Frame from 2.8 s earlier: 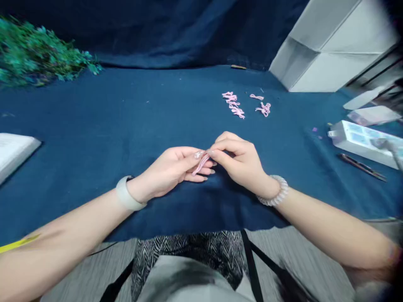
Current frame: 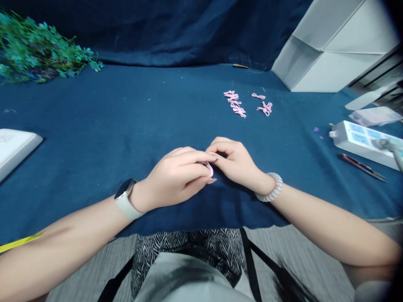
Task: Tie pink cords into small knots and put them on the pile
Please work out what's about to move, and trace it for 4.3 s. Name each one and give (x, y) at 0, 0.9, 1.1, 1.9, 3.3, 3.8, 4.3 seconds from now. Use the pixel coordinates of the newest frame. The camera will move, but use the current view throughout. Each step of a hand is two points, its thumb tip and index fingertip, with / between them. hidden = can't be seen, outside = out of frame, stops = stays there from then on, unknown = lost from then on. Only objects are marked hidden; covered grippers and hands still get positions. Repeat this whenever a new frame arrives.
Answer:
pink cord: (210, 169) (200, 149) (200, 150) (198, 160) (197, 154) (200, 153) (197, 161)
left hand: (209, 178)/(209, 180) (197, 141)/(199, 153) (195, 139)/(196, 150) (199, 146)/(197, 164) (193, 136)/(193, 153) (201, 148)/(198, 144) (203, 153)/(199, 163)
right hand: (205, 154)/(205, 162) (205, 151)/(208, 162) (206, 151)/(208, 160) (201, 168)/(202, 172) (206, 155)/(207, 162) (210, 147)/(206, 151) (205, 151)/(208, 157)

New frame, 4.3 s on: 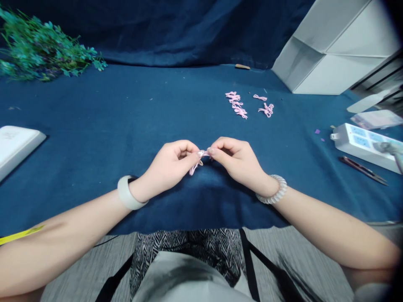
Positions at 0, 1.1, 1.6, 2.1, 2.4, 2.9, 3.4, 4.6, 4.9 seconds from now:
pink cord: (198, 161) (202, 148) (215, 146) (217, 153) (216, 149) (209, 131) (204, 118) (198, 171) (197, 172)
left hand: (204, 153)/(200, 163) (184, 133)/(185, 139) (177, 131)/(177, 137) (185, 139)/(184, 145) (182, 136)/(181, 141) (169, 115)/(168, 122) (148, 117)/(150, 119) (205, 150)/(203, 154) (207, 150)/(203, 156)
right hand: (206, 150)/(209, 157) (223, 133)/(223, 140) (261, 110)/(265, 117) (252, 112)/(264, 118) (252, 109)/(260, 117) (259, 103)/(258, 113) (261, 110)/(262, 113) (210, 149)/(210, 153) (209, 150)/(208, 152)

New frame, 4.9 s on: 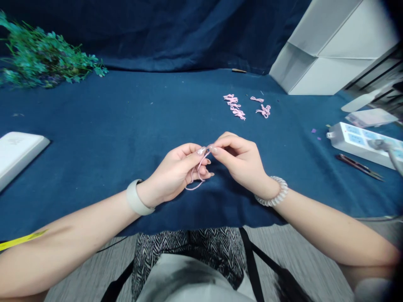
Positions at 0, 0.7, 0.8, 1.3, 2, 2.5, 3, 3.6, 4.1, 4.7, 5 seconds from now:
pink cord: (198, 172) (197, 178) (197, 177) (199, 172) (200, 170) (204, 167) (204, 165) (206, 163) (207, 164) (206, 162) (213, 153)
left hand: (208, 150)/(204, 157) (209, 153)/(206, 162) (209, 154)/(206, 162) (209, 156)/(206, 164) (209, 157)/(205, 163) (210, 159)/(207, 165) (209, 159)/(205, 166) (210, 160)/(205, 168) (210, 162)/(206, 170) (211, 159)/(207, 166) (210, 159)/(208, 165)
right hand: (210, 150)/(209, 153) (208, 150)/(208, 153) (208, 150)/(208, 154) (211, 149)/(209, 150) (210, 155)/(209, 154) (213, 151)/(215, 158) (221, 139)/(209, 141) (208, 161)/(203, 153) (208, 159)/(204, 155) (215, 149)/(214, 158) (221, 139)/(218, 146)

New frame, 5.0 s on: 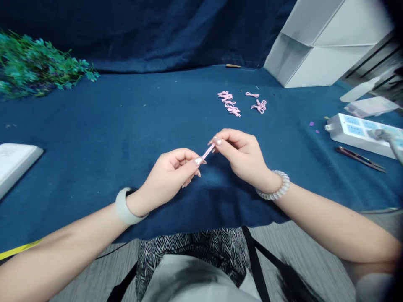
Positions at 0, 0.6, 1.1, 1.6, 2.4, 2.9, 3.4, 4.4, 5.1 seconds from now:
pink cord: (205, 154) (222, 138) (224, 134) (213, 164) (197, 165) (197, 163) (195, 166) (194, 172) (199, 166)
left hand: (202, 161)/(201, 167) (203, 163)/(205, 165) (199, 162)/(197, 166) (210, 202)/(214, 214) (194, 154)/(199, 148) (200, 153)/(195, 150) (201, 154)/(198, 161) (203, 163)/(199, 168) (199, 154)/(202, 159)
right hand: (212, 140)/(210, 147) (248, 106)/(241, 115) (254, 102)/(247, 111) (211, 131)/(211, 139) (205, 149)/(204, 155) (204, 151)/(202, 155) (201, 155)/(196, 156) (200, 161)/(188, 150) (203, 148)/(202, 156)

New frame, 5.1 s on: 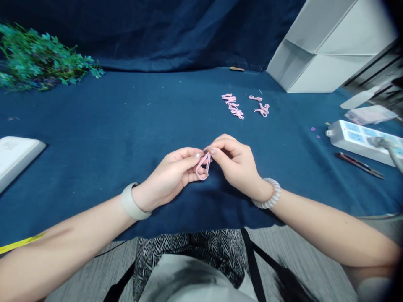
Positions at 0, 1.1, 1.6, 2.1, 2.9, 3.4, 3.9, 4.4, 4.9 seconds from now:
pink cord: (203, 166) (209, 174) (208, 176) (212, 163) (211, 158) (211, 155) (202, 153) (200, 152) (198, 153)
left hand: (204, 154)/(207, 159) (217, 179)/(217, 182) (217, 177)/(216, 180) (218, 176)/(213, 179) (208, 170)/(204, 173) (212, 171)/(216, 169) (206, 160)/(200, 157) (199, 150)/(194, 149) (199, 149)/(189, 147)
right hand: (209, 149)/(207, 156) (207, 154)/(207, 162) (209, 154)/(209, 163) (215, 146)/(212, 154) (212, 140)/(213, 148) (202, 156)/(206, 161) (203, 152)/(207, 161) (204, 155)/(206, 163) (207, 150)/(207, 159)

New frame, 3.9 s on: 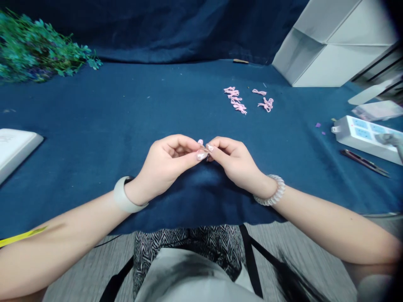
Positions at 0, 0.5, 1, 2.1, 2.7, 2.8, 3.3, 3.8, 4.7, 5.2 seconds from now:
pink cord: (203, 148) (201, 147) (199, 148) (196, 145) (199, 147) (203, 148) (207, 155) (210, 162) (211, 162) (208, 155)
left hand: (207, 155)/(201, 152) (199, 145)/(194, 144) (200, 143)/(189, 142) (191, 135)/(191, 139) (200, 143)/(189, 138) (203, 146)/(188, 144) (212, 157)/(198, 153) (213, 159)/(205, 158) (214, 163)/(212, 158) (208, 151)/(203, 145)
right hand: (204, 147)/(207, 156) (205, 150)/(207, 158) (208, 145)/(207, 154) (206, 148)/(204, 156) (211, 145)/(209, 153) (211, 145)/(211, 152) (213, 153)/(211, 158) (214, 154)/(208, 157) (212, 155)/(205, 160) (216, 150)/(210, 155)

